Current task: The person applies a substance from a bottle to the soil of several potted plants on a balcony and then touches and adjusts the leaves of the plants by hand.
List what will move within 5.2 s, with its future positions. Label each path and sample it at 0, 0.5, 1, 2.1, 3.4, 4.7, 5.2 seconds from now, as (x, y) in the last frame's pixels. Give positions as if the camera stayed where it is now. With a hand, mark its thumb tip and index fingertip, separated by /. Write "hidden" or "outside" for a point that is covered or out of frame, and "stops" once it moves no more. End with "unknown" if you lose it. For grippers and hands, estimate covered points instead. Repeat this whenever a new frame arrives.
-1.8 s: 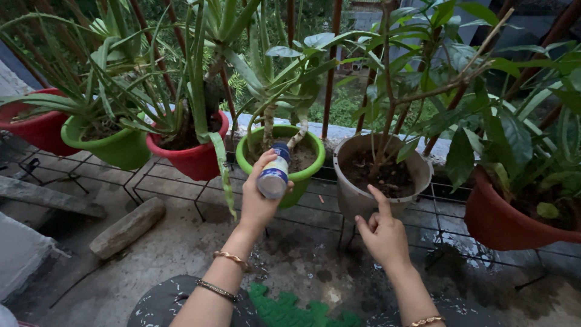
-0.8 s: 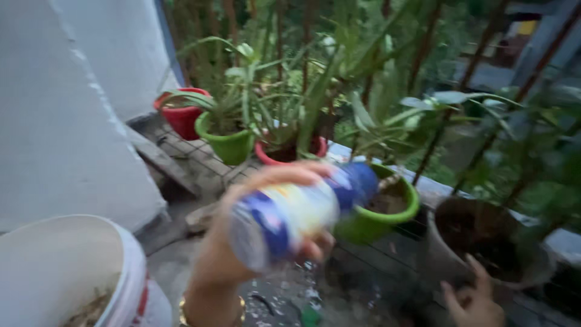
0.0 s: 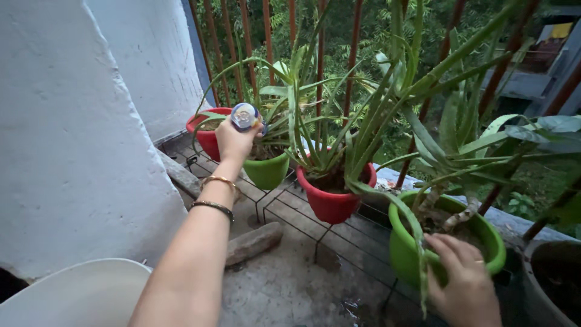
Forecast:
blue and white plastic bottle: (248, 119) (244, 111) (246, 114) (239, 97) (250, 62) (259, 78) (260, 118)
left hand: (262, 125)/(250, 119) (257, 118)/(248, 111) (259, 122)/(247, 112) (251, 104)/(242, 96) (264, 76)/(255, 62) (275, 90)/(260, 78) (274, 125)/(260, 115)
right hand: (424, 268)/(429, 239) (407, 256)/(419, 229) (384, 270)/(415, 216) (379, 285)/(404, 222) (376, 282)/(402, 222) (377, 284)/(405, 224) (379, 287)/(405, 225)

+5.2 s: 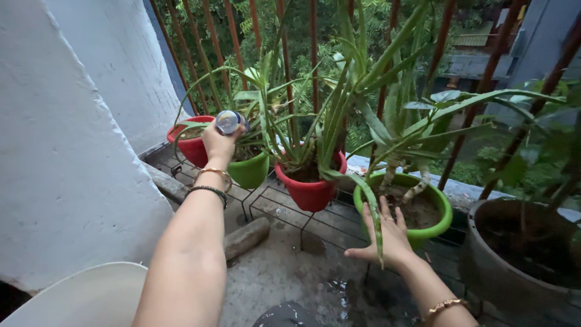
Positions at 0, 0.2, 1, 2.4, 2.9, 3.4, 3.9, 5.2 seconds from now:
blue and white plastic bottle: (231, 123) (233, 131) (240, 136) (232, 78) (229, 84) (227, 73) (231, 71) (230, 96)
left hand: (244, 128)/(230, 120) (246, 136)/(233, 128) (251, 141)/(240, 131) (244, 83)/(236, 77) (241, 93)/(227, 85) (240, 79)/(233, 70) (244, 78)/(235, 70) (251, 105)/(229, 91)

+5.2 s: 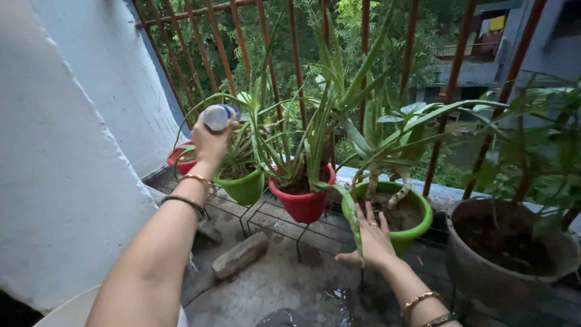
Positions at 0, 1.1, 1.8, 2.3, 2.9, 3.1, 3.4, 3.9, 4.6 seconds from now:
blue and white plastic bottle: (221, 116) (496, 286) (556, 284) (546, 279) (539, 267) (539, 268) (535, 270) stops
left hand: (240, 123)/(220, 112) (482, 319)/(496, 261) (396, 284)/(389, 222) (389, 279)/(376, 219) (392, 283)/(375, 218) (394, 284)/(375, 218) (394, 284)/(375, 218) (393, 283)/(375, 218) (391, 288)/(377, 218)
right hand: (338, 263)/(351, 208) (490, 295)/(510, 266) (523, 274)/(567, 269) (518, 274)/(560, 265) (511, 262)/(547, 252) (511, 265)/(546, 255) (510, 267)/(542, 256) (507, 267)/(539, 255) (504, 270)/(537, 257)

